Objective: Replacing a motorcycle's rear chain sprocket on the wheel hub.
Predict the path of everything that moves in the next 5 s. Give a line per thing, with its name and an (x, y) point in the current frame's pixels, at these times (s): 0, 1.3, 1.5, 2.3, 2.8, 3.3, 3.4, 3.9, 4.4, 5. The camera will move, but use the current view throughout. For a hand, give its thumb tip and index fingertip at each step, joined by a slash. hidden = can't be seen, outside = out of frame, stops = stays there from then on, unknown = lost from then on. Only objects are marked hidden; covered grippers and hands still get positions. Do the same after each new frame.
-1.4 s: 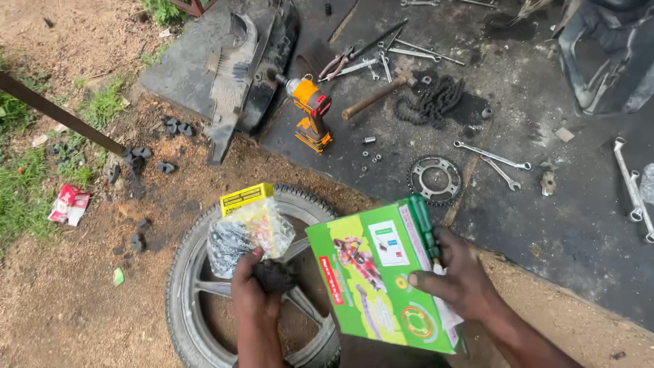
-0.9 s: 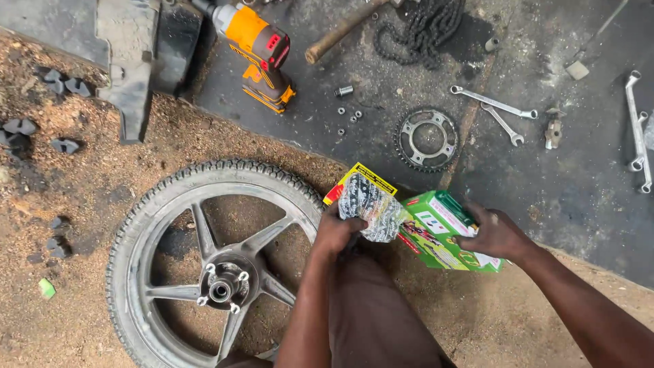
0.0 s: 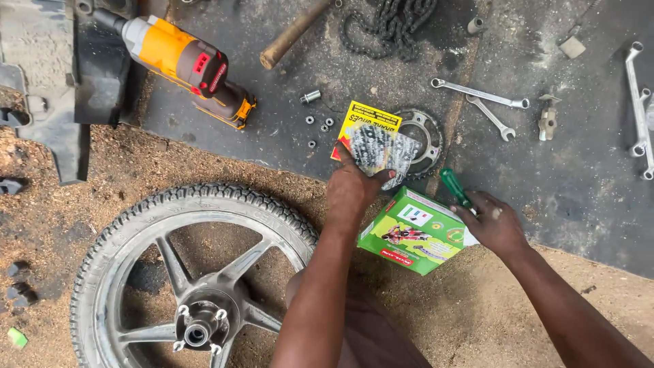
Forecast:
green printed sprocket kit box: (414, 233) (412, 243) (412, 243) (412, 243) (412, 243) (412, 243) (405, 251) (398, 300) (193, 306) (194, 349)
green-handled screwdriver: (460, 194) (447, 216) (365, 264) outside (407, 342) (439, 209) (418, 216) (391, 272) (186, 266) (235, 269)
yellow brake shoes packet with plastic parts bag: (374, 143) (358, 158) stops
small white packet with metal ring: (470, 237) (471, 167) stops
black greasy rag: hidden (415, 281) (361, 274) outside outside outside outside outside outside hidden
left hand: (393, 176)/(330, 143) (424, 250)/(418, 236) (331, 236)/(345, 234) (325, 361)/(338, 352) (412, 367)/(405, 358) outside outside outside outside (215, 344)/(187, 334)
right hand: (451, 213)/(461, 191) (458, 241)/(446, 242) (421, 316)/(420, 318) outside outside (438, 219)/(443, 202) (426, 226)/(421, 199) (395, 291)/(407, 256) (205, 282)/(236, 243) (221, 267)/(233, 277)

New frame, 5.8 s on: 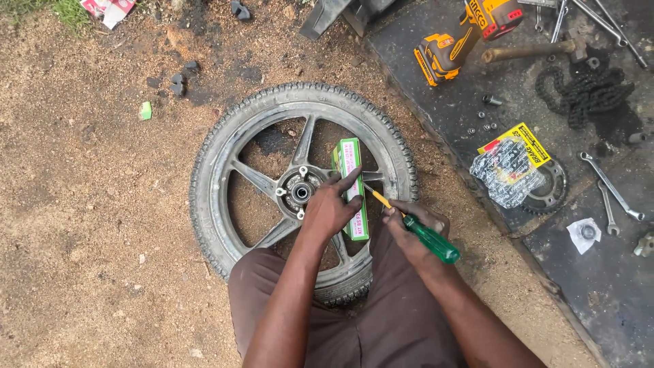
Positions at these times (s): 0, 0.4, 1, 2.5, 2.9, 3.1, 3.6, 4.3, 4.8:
green printed sprocket kit box: (350, 189) (348, 186) (348, 203) (344, 186) (345, 179) (342, 188) (354, 192) (348, 199) (366, 188)
plain brown cardboard box: hidden hidden hidden hidden hidden (332, 189) (347, 202) (336, 206) (366, 182)
green-handled screwdriver: (409, 222) (407, 187) (398, 197) (468, 254) stops
left hand: (359, 202)/(358, 167) (357, 200)/(354, 165) (360, 214)/(353, 170) (340, 191)/(316, 178) (364, 184)/(307, 168) (337, 188)/(314, 181) (335, 183)/(307, 153) (304, 159)/(293, 156) (323, 137)/(312, 136)
right hand: (393, 214)/(391, 203) (385, 182)/(384, 182) (381, 189)/(380, 186) (352, 212)/(352, 197) (364, 207)/(362, 185) (374, 196)/(359, 179) (374, 206)/(362, 184) (370, 233)/(380, 210) (409, 208)/(392, 197)

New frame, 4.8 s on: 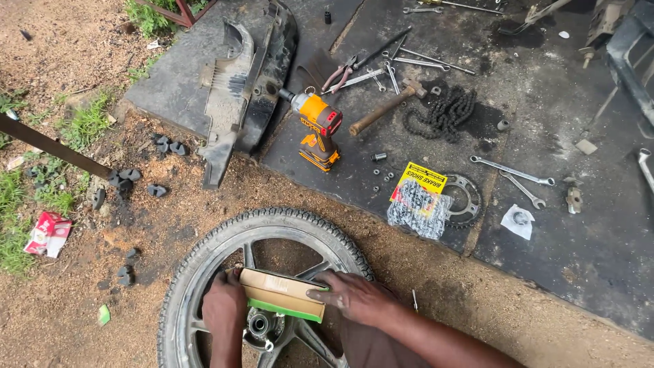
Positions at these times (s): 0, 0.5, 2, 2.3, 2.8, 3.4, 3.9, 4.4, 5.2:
green printed sprocket kit box: (283, 298) (277, 303) (285, 287) (293, 328) outside outside (420, 236) (446, 202) outside
plain brown cardboard box: (283, 291) (276, 293) (304, 268) (346, 288) (365, 308) (392, 334) (610, 362) (515, 342) outside
black greasy rag: hidden hidden hidden hidden hidden outside (399, 317) (411, 284) (388, 323)
left hand: (230, 272)/(225, 274) (227, 267)/(212, 258) (241, 367)/(232, 365) outside/(252, 341) unknown
right hand: (328, 297)/(306, 295) (321, 298)/(331, 287) (306, 282)/(309, 265) (368, 339)/(349, 315) unknown

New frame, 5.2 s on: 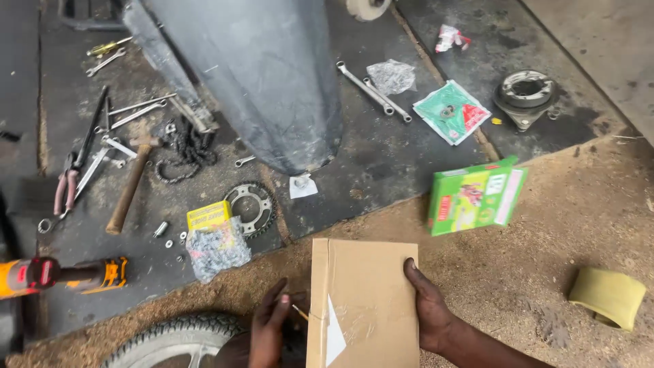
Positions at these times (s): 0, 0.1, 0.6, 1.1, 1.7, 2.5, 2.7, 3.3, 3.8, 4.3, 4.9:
plain brown cardboard box: (364, 304) (343, 308) outside outside outside (158, 350) (156, 357) (154, 366) stops
green-handled screwdriver: (300, 312) (300, 312) (300, 312) (300, 312) (312, 299) (181, 345) (176, 355) (174, 366) (169, 356) outside outside
left hand: (287, 298)/(285, 282) (232, 338)/(230, 321) outside outside outside outside outside outside outside outside outside
right hand: (408, 259)/(372, 269) (388, 256)/(358, 263) (204, 364)/(205, 350) outside (337, 315)/(334, 306) (212, 329)/(201, 323) (213, 338)/(197, 332) (223, 337)/(189, 347) (217, 326)/(187, 338) (206, 353)/(185, 353) (193, 363)/(189, 364)

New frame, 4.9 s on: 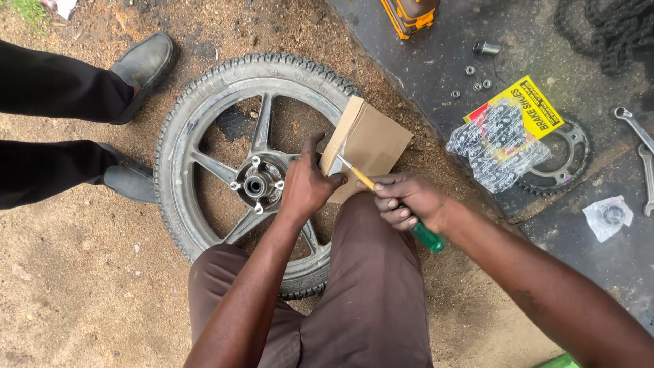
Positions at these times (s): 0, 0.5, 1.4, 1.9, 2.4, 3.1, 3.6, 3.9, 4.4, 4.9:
plain brown cardboard box: (366, 148) (348, 149) (359, 151) (350, 155) (390, 160) (411, 151) (418, 151) (423, 181) (431, 181) (446, 184)
green-handled screwdriver: (390, 202) (415, 123) (394, 163) (378, 118) (432, 157) (587, 216) (599, 203) stops
black greasy rag: hidden hidden hidden hidden hidden (323, 146) (331, 144) (336, 154) (343, 150) (375, 153)
left hand: (344, 180)/(319, 131) (345, 173)/(320, 155) (329, 161)/(313, 166) (319, 146)/(317, 160) (358, 166)/(369, 153) (392, 160)/(379, 160) (396, 180)/(391, 157) (393, 224)/(401, 183) (408, 203)/(397, 187) (399, 196)/(412, 190)
right hand: (380, 186)/(367, 174) (361, 139)/(369, 133) (379, 171)/(383, 156) (344, 126)/(374, 103) (417, 165)/(434, 141) (578, 223)/(588, 215) (433, 175)/(427, 162) (419, 212)/(431, 207) (446, 217)/(452, 197) (429, 226)/(432, 203)

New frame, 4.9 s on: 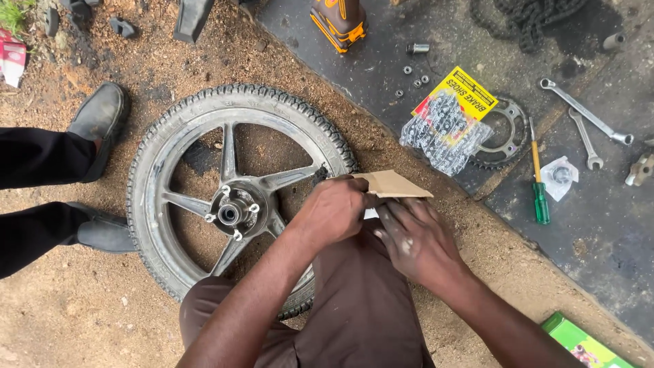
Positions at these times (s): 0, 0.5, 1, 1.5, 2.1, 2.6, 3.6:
plain brown cardboard box: (390, 190) (393, 199) (381, 198) (368, 200) (372, 210) (364, 206) (372, 204)
left hand: (351, 211)/(361, 203) (357, 203)/(374, 196) (356, 211)/(373, 201) (342, 214)/(317, 183) (352, 239)/(324, 191) (360, 237)/(330, 199) (312, 265)/(307, 235)
right hand: (384, 233)/(382, 211) (380, 219)/(385, 221) (387, 220)/(383, 212) (388, 211)/(387, 213) (366, 240)/(358, 213) (388, 223)/(396, 223) (370, 238)/(379, 219)

